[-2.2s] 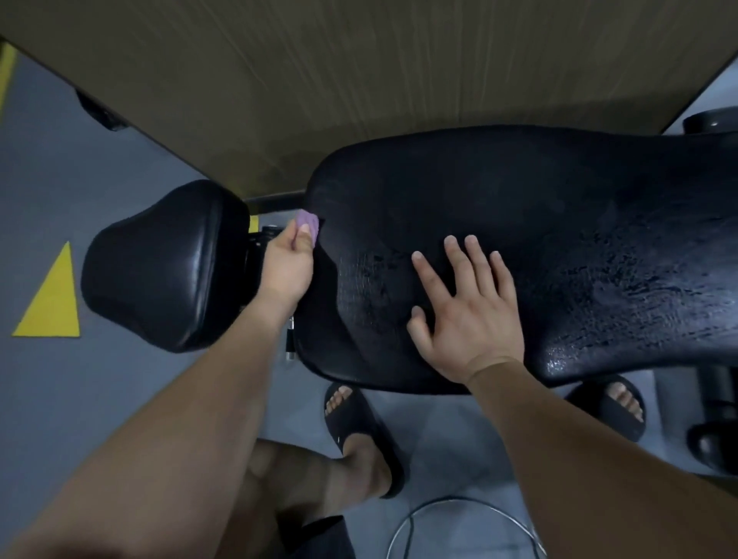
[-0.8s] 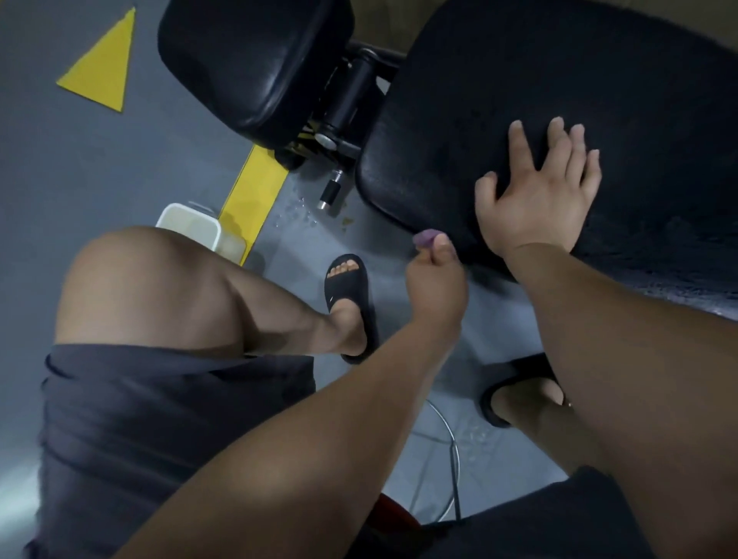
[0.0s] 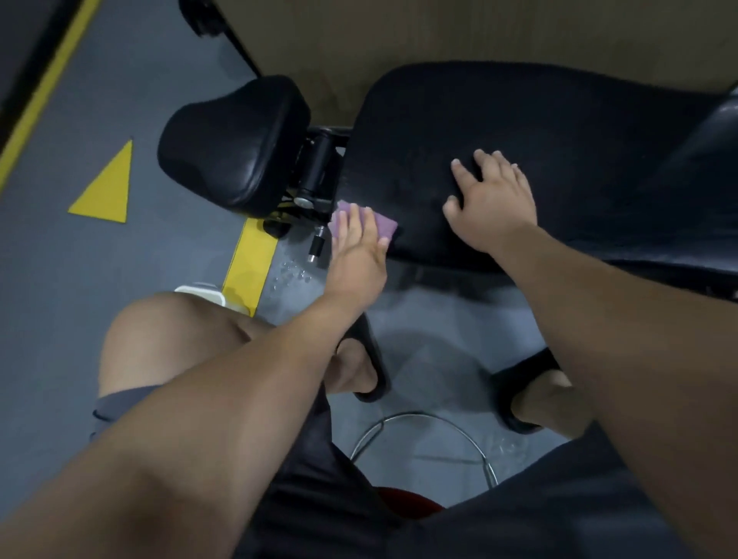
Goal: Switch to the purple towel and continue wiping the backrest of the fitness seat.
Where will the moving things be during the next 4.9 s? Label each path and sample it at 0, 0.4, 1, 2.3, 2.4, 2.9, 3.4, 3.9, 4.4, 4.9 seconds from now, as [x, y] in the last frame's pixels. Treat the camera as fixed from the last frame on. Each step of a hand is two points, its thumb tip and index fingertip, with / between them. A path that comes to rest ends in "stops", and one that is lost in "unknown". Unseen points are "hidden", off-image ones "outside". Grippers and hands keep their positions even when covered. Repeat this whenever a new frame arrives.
purple towel: [362, 225] [415, 243] [464, 248] [560, 231] [570, 230] [434, 243] [464, 219] [423, 191] [404, 171] [408, 146]
left hand: [377, 233]/[360, 208] [434, 268]/[427, 233] [469, 277]/[464, 238] [541, 265]/[574, 242] [550, 259]/[586, 235] [434, 261]/[442, 231] [470, 237]/[466, 205] [431, 197]/[425, 166] [416, 180]/[404, 149] [424, 157]/[409, 124]
right hand: [453, 195]/[461, 158] [491, 225]/[496, 185] [547, 261]/[555, 221] [599, 272]/[613, 224] [606, 265]/[620, 221] [563, 257]/[590, 215] [551, 249]/[584, 206] [498, 196]/[530, 155] [497, 192]/[531, 151] [499, 190]/[532, 149]

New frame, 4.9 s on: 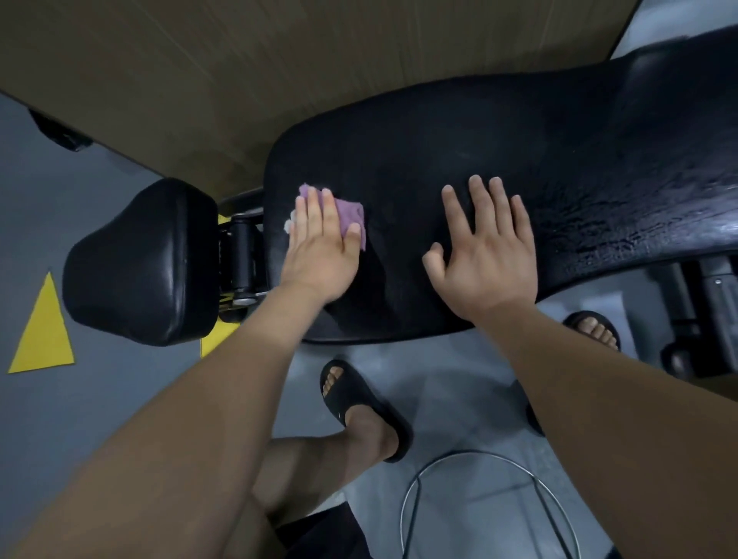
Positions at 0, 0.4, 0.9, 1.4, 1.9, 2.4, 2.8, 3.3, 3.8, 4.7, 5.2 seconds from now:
purple towel: [329, 216] [340, 153] [370, 256] [382, 124] [380, 223] [383, 208] [389, 136] [311, 131] [402, 103] [418, 192] [441, 289]
left hand: [349, 223]/[320, 192] [359, 160]/[335, 129] [386, 277]/[368, 232] [399, 134]/[381, 99] [396, 242]/[389, 197] [407, 224]/[381, 183] [402, 154]/[386, 112] [317, 131]/[304, 105] [414, 103]/[403, 69] [435, 224]/[433, 173] [462, 329]/[453, 271]
right hand: [442, 240]/[460, 183] [442, 240]/[458, 183] [443, 240]/[459, 187] [447, 237]/[458, 185] [449, 234]/[459, 186] [473, 206]/[487, 153] [472, 190]/[493, 140] [471, 191]/[491, 140] [469, 191]/[492, 139] [472, 187]/[485, 140] [501, 241]/[512, 191]

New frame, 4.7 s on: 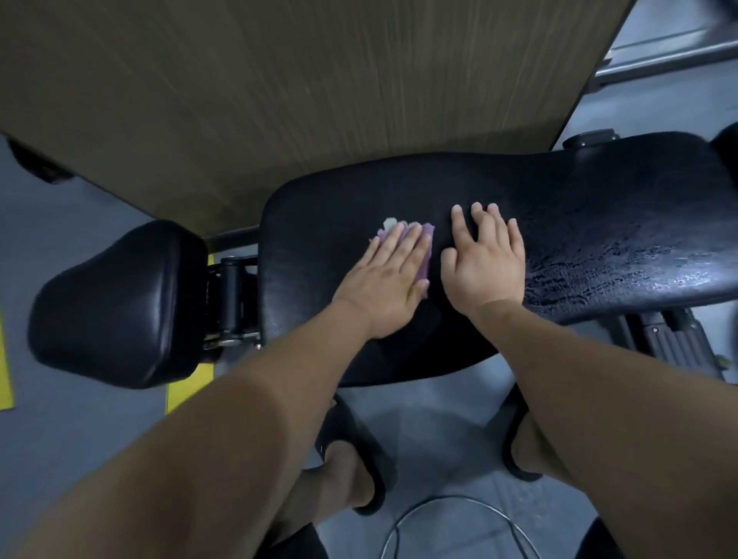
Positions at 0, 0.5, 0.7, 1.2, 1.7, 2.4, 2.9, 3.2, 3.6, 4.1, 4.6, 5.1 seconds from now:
purple towel: [407, 247] [428, 334] [430, 349] [444, 282] [445, 169] [449, 284] [462, 173] [447, 165] [426, 198] [415, 236] [422, 261] [454, 298]
left hand: [422, 276]/[420, 231] [447, 372]/[439, 318] [450, 384]/[441, 331] [463, 302]/[452, 257] [461, 175]/[450, 145] [465, 305]/[455, 260] [477, 189]/[466, 154] [461, 173]/[448, 142] [445, 212]/[424, 177] [434, 256]/[412, 217] [442, 283]/[420, 240] [476, 325]/[463, 279]
right hand: [453, 245]/[463, 206] [480, 293]/[487, 250] [502, 298]/[513, 252] [513, 271]/[533, 225] [513, 260]/[536, 217] [516, 257]/[533, 217] [518, 247]/[535, 209] [516, 246]/[534, 206] [519, 243]/[536, 206] stops

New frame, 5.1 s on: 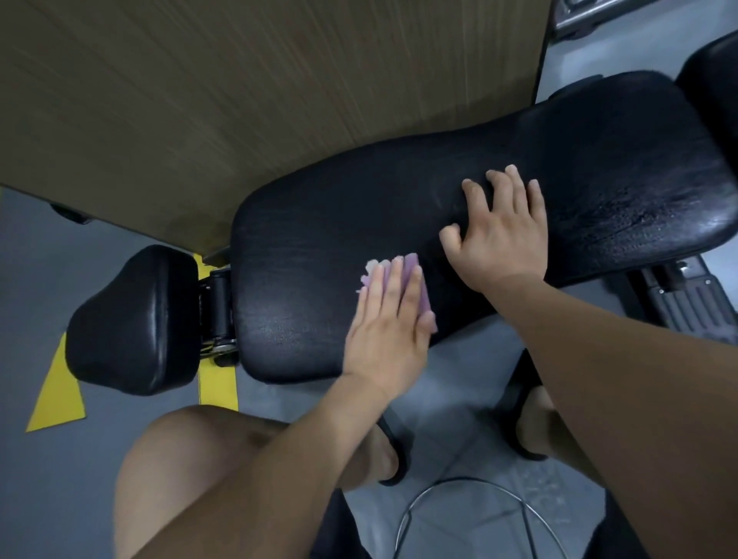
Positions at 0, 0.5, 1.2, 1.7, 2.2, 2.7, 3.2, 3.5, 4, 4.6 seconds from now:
purple towel: [397, 286] [395, 305] [412, 294] [407, 261] [405, 145] [395, 143] [423, 145] [497, 130] [483, 136] [585, 94]
left hand: [420, 310]/[406, 265] [414, 337]/[403, 291] [432, 325]/[428, 279] [426, 285]/[414, 244] [415, 152]/[410, 123] [394, 129]/[385, 151] [421, 126]/[407, 154] [508, 104]/[474, 139] [492, 114]/[469, 147] [597, 72]/[561, 97]

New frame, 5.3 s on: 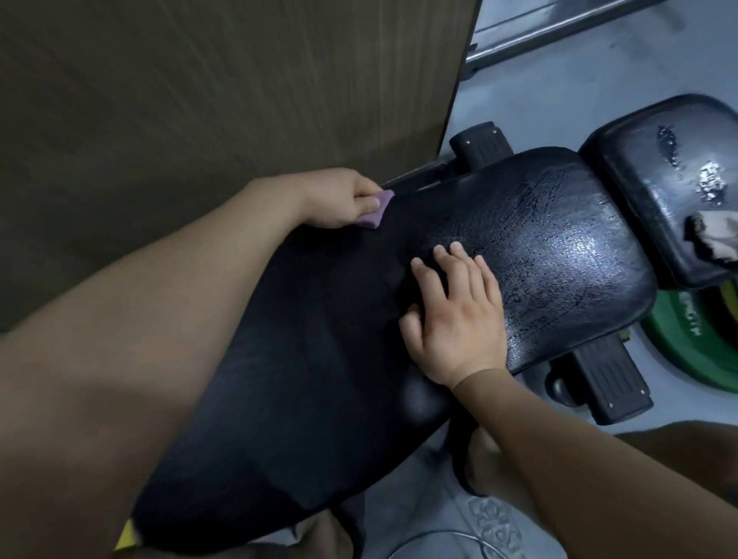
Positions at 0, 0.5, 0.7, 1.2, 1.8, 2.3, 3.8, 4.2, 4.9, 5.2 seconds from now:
purple towel: [376, 207] [268, 229] [282, 258] [342, 449] [371, 437] [483, 355] [441, 371] [439, 309] [409, 347] [408, 357]
left hand: [375, 202]/[363, 221] [263, 225]/[272, 234] [292, 281]/[278, 234] [364, 482]/[341, 420] [390, 464]/[378, 410] [501, 380]/[492, 324] [362, 388]/[337, 344] stops
right hand: [416, 309]/[424, 260] [420, 306]/[427, 261] [419, 307]/[426, 263] [430, 323]/[429, 278] [538, 449]/[524, 435] [572, 412]/[559, 414] [444, 348]/[441, 338] [428, 337]/[419, 295] [415, 370]/[387, 342] [431, 383]/[404, 346]

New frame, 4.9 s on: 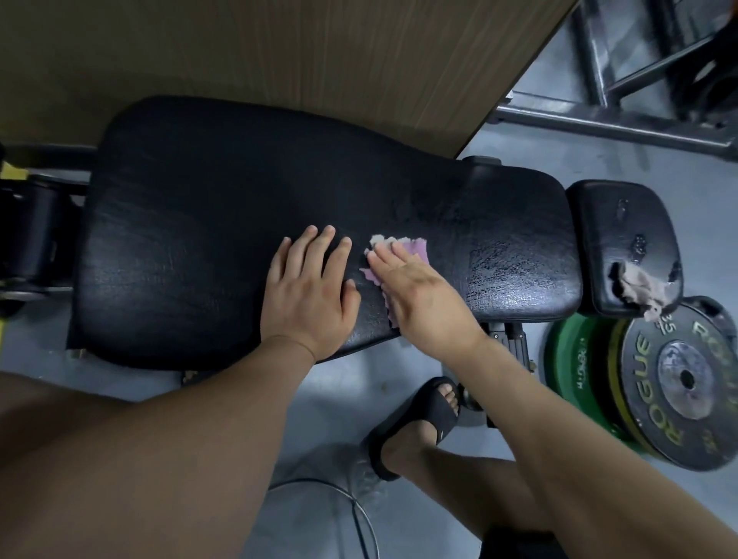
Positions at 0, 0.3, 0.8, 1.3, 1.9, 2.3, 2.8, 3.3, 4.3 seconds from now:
purple towel: [395, 263] [393, 269] [393, 287] [400, 278] [366, 250] [407, 165] [399, 147] [474, 164] [447, 197]
right hand: [393, 283]/[379, 253] [404, 295]/[392, 260] [401, 287]/[394, 280] [400, 287]/[412, 281] [387, 269]/[373, 248] [403, 175]/[415, 172] [419, 170]/[412, 138] [489, 182]/[476, 167] [468, 215]/[453, 204]

